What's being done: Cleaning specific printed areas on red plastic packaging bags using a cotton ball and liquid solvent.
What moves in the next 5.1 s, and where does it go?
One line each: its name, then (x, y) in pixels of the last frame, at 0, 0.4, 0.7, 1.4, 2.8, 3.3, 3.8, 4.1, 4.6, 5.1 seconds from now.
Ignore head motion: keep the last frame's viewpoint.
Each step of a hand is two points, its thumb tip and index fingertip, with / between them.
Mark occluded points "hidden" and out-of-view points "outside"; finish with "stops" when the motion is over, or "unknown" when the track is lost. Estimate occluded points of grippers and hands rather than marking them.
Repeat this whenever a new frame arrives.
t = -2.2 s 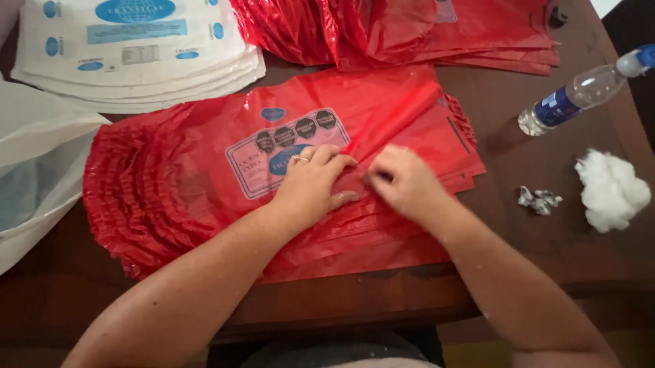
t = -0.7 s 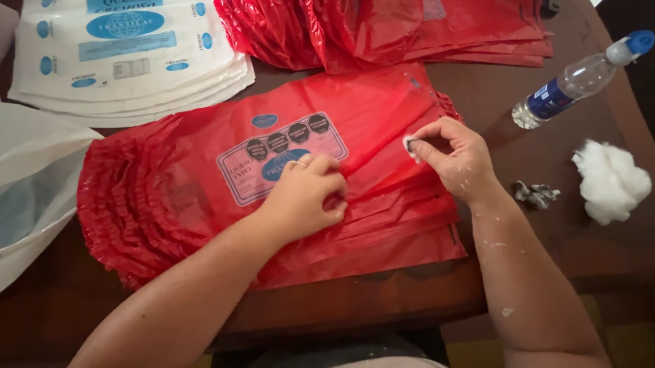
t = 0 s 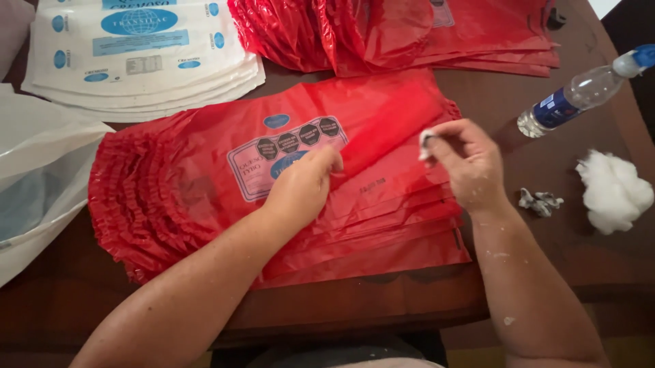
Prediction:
small cotton ball: (426, 144) (377, 171) (364, 177) (357, 171) (339, 164) (340, 164) (347, 158) stops
clear plastic bottle with blue cap: (578, 96) (578, 96) (578, 96) (578, 96) (402, 153) (403, 154) (417, 143) (538, 85) (563, 95) (562, 94)
left hand: (329, 171)/(336, 170) (353, 187)/(350, 171) (358, 184)/(356, 174) (353, 179)/(352, 171) (348, 171)/(342, 164) (351, 173)/(341, 166) (347, 169)/(341, 163) (348, 168)/(343, 172) (347, 168)/(344, 172) (348, 171)/(342, 165)
right hand: (423, 140)/(425, 132) (380, 170)/(380, 157) (370, 181)/(373, 171) (552, 98)/(639, 96) (419, 166)/(407, 135) (416, 160)/(406, 135) (406, 170)/(421, 124) (508, 102)/(551, 76) (533, 102)/(580, 93) (367, 175)/(368, 147)

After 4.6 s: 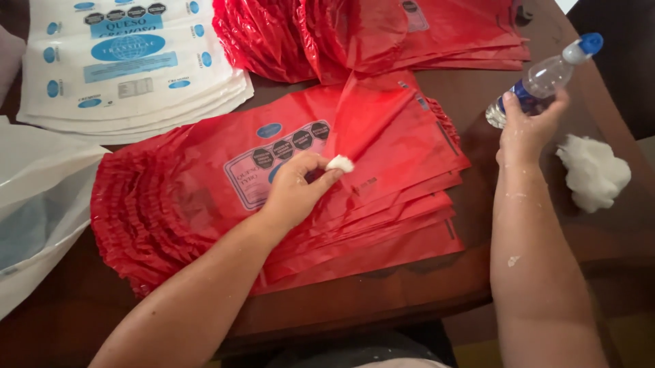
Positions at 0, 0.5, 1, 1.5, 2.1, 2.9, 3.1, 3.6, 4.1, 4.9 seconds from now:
small cotton ball: (341, 164) (340, 164) (355, 160) (371, 177) (354, 190) (390, 167) (349, 190) (404, 137) (402, 143) (376, 185)
left hand: (340, 171)/(337, 174) (341, 173)/(334, 168) (346, 186)/(344, 171) (350, 207)/(345, 174) (351, 211)/(349, 166) (351, 212)/(348, 165) (352, 213)/(349, 165) (350, 219)/(342, 173) (342, 220)/(336, 203) (321, 178)/(329, 178)
right hand: (509, 95)/(552, 83) (359, 176)/(357, 149) (364, 162)/(365, 145) (377, 184)/(365, 167) (365, 193)/(355, 194) (405, 163)/(396, 167) (359, 187)/(351, 195) (406, 141)/(400, 128) (403, 145)/(402, 137) (380, 188)/(374, 185)

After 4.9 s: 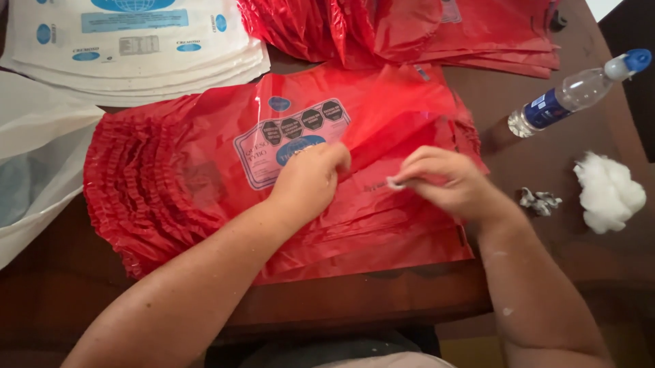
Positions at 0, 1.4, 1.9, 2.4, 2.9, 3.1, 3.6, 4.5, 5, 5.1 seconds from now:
small cotton ball: (396, 183) (400, 173) (418, 174) (417, 160) (420, 176) (422, 170) (433, 134) (360, 191) stops
left hand: (334, 168)/(342, 169) (356, 222)/(353, 169) (356, 221)/(353, 169) (357, 221)/(354, 170) (338, 180)/(353, 172) (347, 188)/(347, 177) (348, 180)/(342, 166) (354, 212)/(350, 167) stops
right hand: (399, 186)/(394, 183) (417, 177)/(400, 172) (434, 167)/(420, 170) (432, 156)/(421, 161) (428, 174)/(420, 175) (428, 170)/(422, 169) (431, 136)/(437, 133) (369, 193)/(359, 193) (366, 187)/(355, 191) (367, 194)/(354, 200)

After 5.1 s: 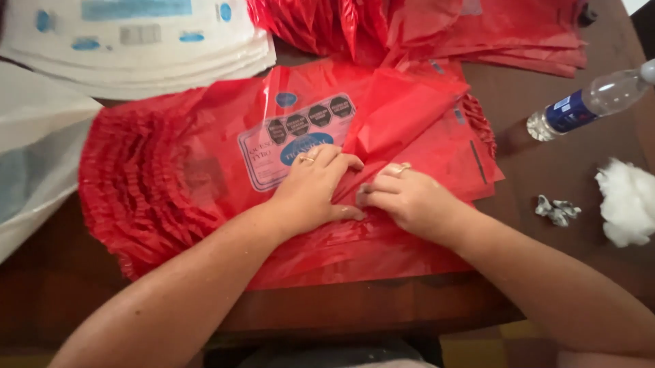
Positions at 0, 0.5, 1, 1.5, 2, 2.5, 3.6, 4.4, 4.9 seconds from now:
small cotton ball: (362, 195) (366, 190) (389, 187) (443, 171) (426, 181) (422, 220) (457, 173) (485, 174) (464, 181)
left hand: (359, 218)/(357, 168) (361, 219)/(360, 167) (361, 219)/(360, 166) (362, 218)/(361, 166) (364, 219)/(361, 167) (344, 178)/(358, 183) (341, 171)/(337, 156) (345, 181)/(355, 179) (346, 187)/(356, 179)
right hand: (375, 199)/(361, 204) (379, 195)/(365, 195) (417, 191)/(391, 185) (461, 169)/(451, 174) (449, 178)/(427, 178) (430, 213)/(423, 224) (459, 175)/(452, 176) (492, 174)/(484, 173) (469, 180)/(456, 179)

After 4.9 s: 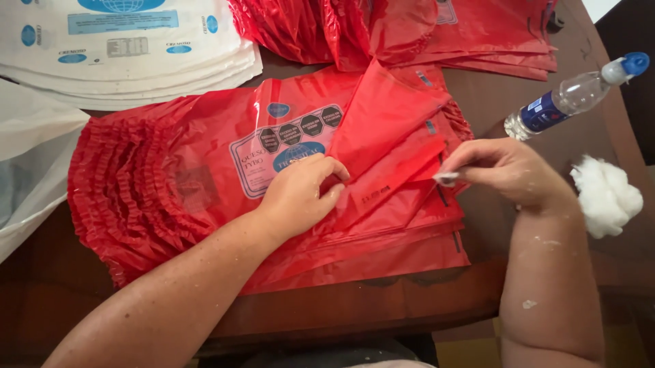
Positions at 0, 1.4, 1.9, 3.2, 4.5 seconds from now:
small cotton ball: (446, 178) (354, 199) (373, 188) (455, 191) (346, 210)
left hand: (334, 188)/(344, 181) (352, 222)/(355, 176) (354, 222)/(353, 177) (354, 220)/(353, 180) (340, 192)/(347, 189)
right hand: (451, 177)/(439, 176) (370, 199)/(359, 201) (388, 190)/(380, 191) (463, 192)/(450, 192) (356, 211)/(346, 213)

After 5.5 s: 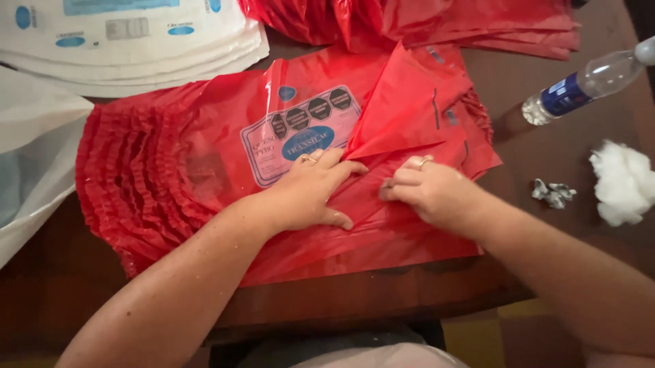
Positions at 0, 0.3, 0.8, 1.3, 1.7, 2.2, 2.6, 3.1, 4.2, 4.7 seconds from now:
small cotton ball: (387, 190) (358, 194) (366, 190) (388, 186) (410, 186) (431, 157) (439, 148) (393, 185) (453, 186) (466, 152)
left hand: (351, 232)/(360, 172) (351, 232)/(360, 170) (351, 232)/(360, 171) (350, 232)/(361, 172) (351, 233)/(361, 173) (356, 223)/(359, 172) (357, 231)/(360, 168) (355, 231)/(358, 168) (342, 174)/(353, 144) (329, 166)/(355, 134)
right hand: (401, 192)/(386, 197) (375, 196)/(361, 200) (386, 191)/(368, 196) (410, 185)/(391, 189) (430, 181)/(412, 187) (435, 162)/(433, 144) (441, 155)/(443, 139) (410, 177)/(396, 176) (465, 182)/(456, 184) (476, 147)/(473, 145)

